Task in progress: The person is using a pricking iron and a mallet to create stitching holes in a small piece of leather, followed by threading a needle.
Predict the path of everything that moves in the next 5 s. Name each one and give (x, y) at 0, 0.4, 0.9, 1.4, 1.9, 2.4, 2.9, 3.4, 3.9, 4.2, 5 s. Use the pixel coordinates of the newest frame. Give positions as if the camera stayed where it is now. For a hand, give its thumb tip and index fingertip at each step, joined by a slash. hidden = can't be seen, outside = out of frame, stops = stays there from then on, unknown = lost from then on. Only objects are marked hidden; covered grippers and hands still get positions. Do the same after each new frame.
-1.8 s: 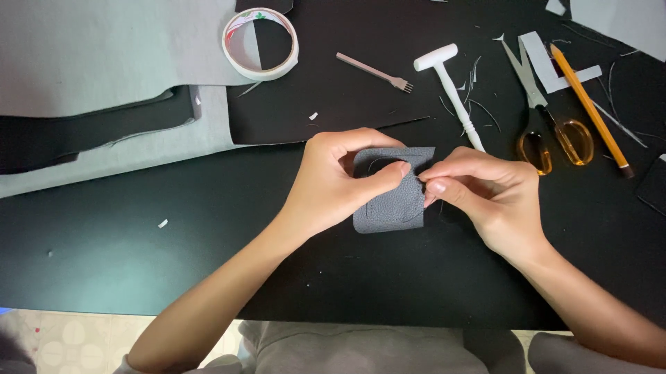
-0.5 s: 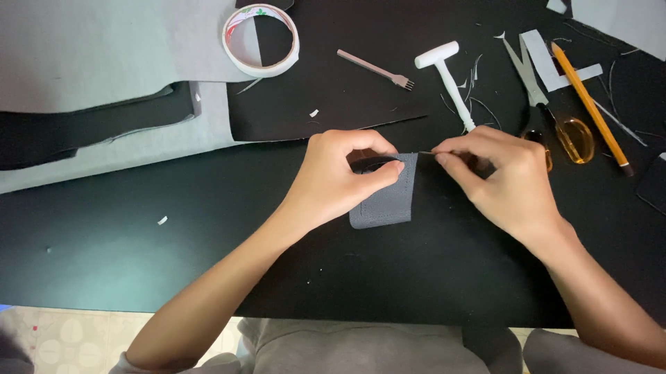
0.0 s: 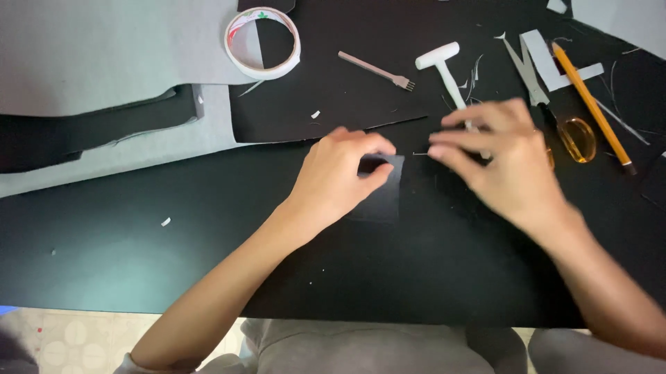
metal pricking iron: (377, 71) (368, 66) (426, 71) (426, 139) (425, 151) stops
left hand: (386, 167)/(390, 153) (364, 188)/(367, 178) (381, 238)/(383, 199) (368, 213)/(383, 199) (375, 215)/(379, 201) stops
right hand: (433, 152)/(432, 138) (390, 73)/(398, 59) (462, 86)/(457, 92) (436, 179)/(434, 169) (439, 197)/(431, 171) (444, 199)/(436, 173) (447, 199)/(439, 176) stops

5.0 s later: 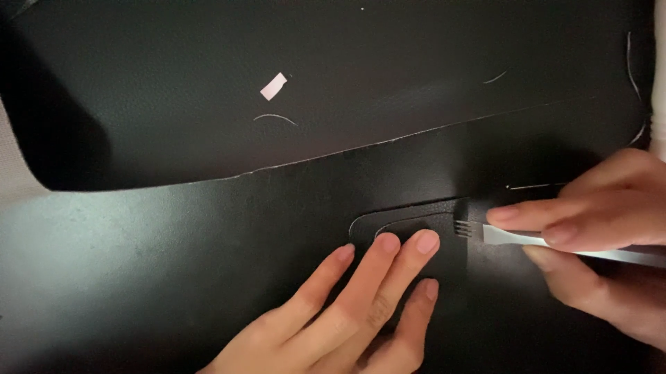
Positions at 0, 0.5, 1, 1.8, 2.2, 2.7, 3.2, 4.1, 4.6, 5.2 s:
metal pricking iron: (572, 247) (573, 249) (572, 252) (571, 241) (575, 253) (584, 241) stops
left hand: (413, 308)/(424, 284) (414, 306)/(423, 285) (409, 308)/(423, 283) (416, 305)/(423, 284) (415, 306)/(421, 284) (416, 294)/(415, 297) (420, 299)/(414, 295) (421, 298)/(414, 297) (422, 296)/(415, 294) (423, 302)/(419, 296)
right hand: (531, 250)/(544, 233) (533, 258)/(545, 239) (532, 257)/(542, 238) (539, 248)/(540, 242) (504, 254)/(501, 237) (516, 249)/(505, 229) (519, 250)/(527, 221) (510, 243)/(512, 239) (522, 244)/(497, 222) (520, 256)/(499, 230)

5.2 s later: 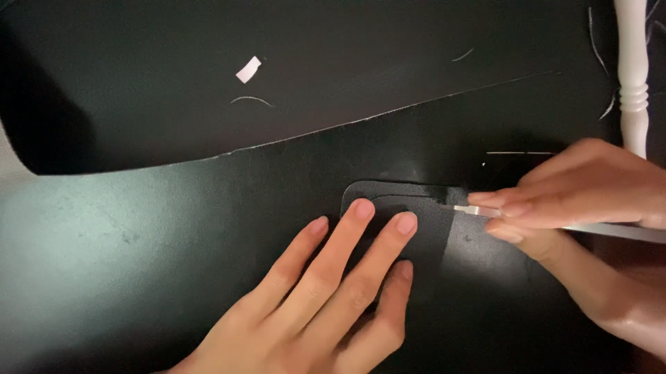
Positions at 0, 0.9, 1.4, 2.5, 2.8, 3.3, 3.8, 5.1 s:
metal pricking iron: (568, 224) (568, 228) (563, 231) (559, 236) (560, 237) (560, 238) (560, 249) (560, 261)
left hand: (407, 283)/(402, 276) (404, 282)/(399, 276) (400, 297)/(408, 269) (401, 298)/(406, 268) (401, 301)/(405, 269) (404, 298)/(406, 269) (403, 300)/(407, 270) (400, 293)/(407, 269)
right hand: (508, 242)/(487, 218) (519, 234)/(482, 214) (490, 237)/(495, 219) (485, 240)/(493, 218) (485, 238)/(493, 219) (481, 237)/(488, 222) (481, 234)/(486, 228) (491, 251)/(478, 233)

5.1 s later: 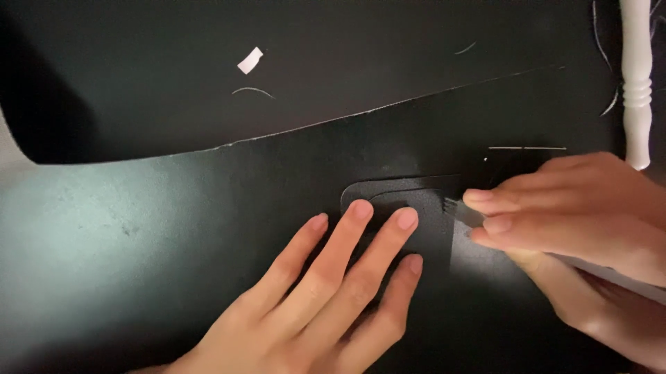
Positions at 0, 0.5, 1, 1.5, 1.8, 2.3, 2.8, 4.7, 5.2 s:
metal pricking iron: (564, 258) (572, 261) (583, 266) (554, 295) outside (584, 347) (581, 333) (541, 289) (536, 269)
white mallet: (636, 52) (636, 52) (636, 52) (636, 52) outside hidden outside (599, 144) (622, 136)
left hand: (402, 288)/(409, 265) (396, 298)/(406, 267) (389, 305)/(405, 279) unknown

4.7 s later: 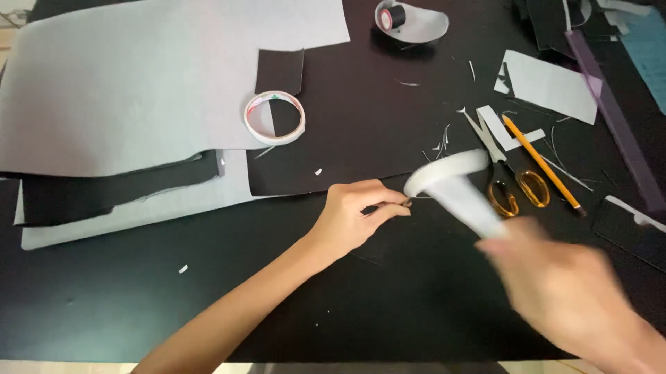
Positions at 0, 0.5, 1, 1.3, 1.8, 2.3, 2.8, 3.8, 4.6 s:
small dark leather piece: (377, 237) (377, 237) (377, 237) (377, 237) (377, 237) (377, 237) (376, 230) (378, 222) (378, 223)
metal pricking iron: (405, 204) (402, 199) (408, 192) (412, 197) (413, 195) (421, 192) (445, 180) (435, 197) (433, 202)
white mallet: (466, 203) (483, 203) (608, 170) (435, 177) (415, 213) (406, 192) (442, 167) (425, 180) (420, 188)
left hand: (407, 208)/(405, 203) (404, 209)/(402, 202) (406, 207)/(404, 200) (408, 207)/(406, 203) (401, 206)/(405, 202) (387, 254)/(383, 234) (392, 261)/(383, 236) (371, 246)/(377, 241) (372, 242)/(373, 242)
right hand: (560, 246)/(533, 251) (527, 277)/(530, 274) (544, 220)/(534, 221) (409, 212)/(414, 181) (401, 198)/(407, 199) (404, 201)/(412, 202) (424, 189)/(429, 189) (423, 202)/(424, 206) (419, 208)/(422, 208)

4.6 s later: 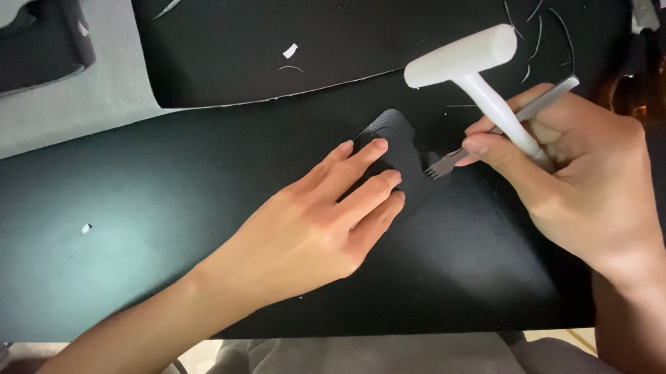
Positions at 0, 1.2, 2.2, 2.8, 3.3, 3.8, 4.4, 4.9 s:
metal pricking iron: (502, 126) (504, 125) (505, 140) (506, 132) (506, 134) (506, 133) (505, 136) (505, 139)
white mallet: (489, 102) (491, 101) (478, 135) (485, 116) (484, 118) (484, 118) (481, 126) (480, 132)
right hand: (472, 135)/(476, 136) (471, 135)/(477, 134) (462, 149)/(481, 150) (468, 138)/(483, 138) (465, 140)/(480, 142) (467, 139)/(482, 139) (466, 143)/(483, 143) (461, 146)/(487, 144)

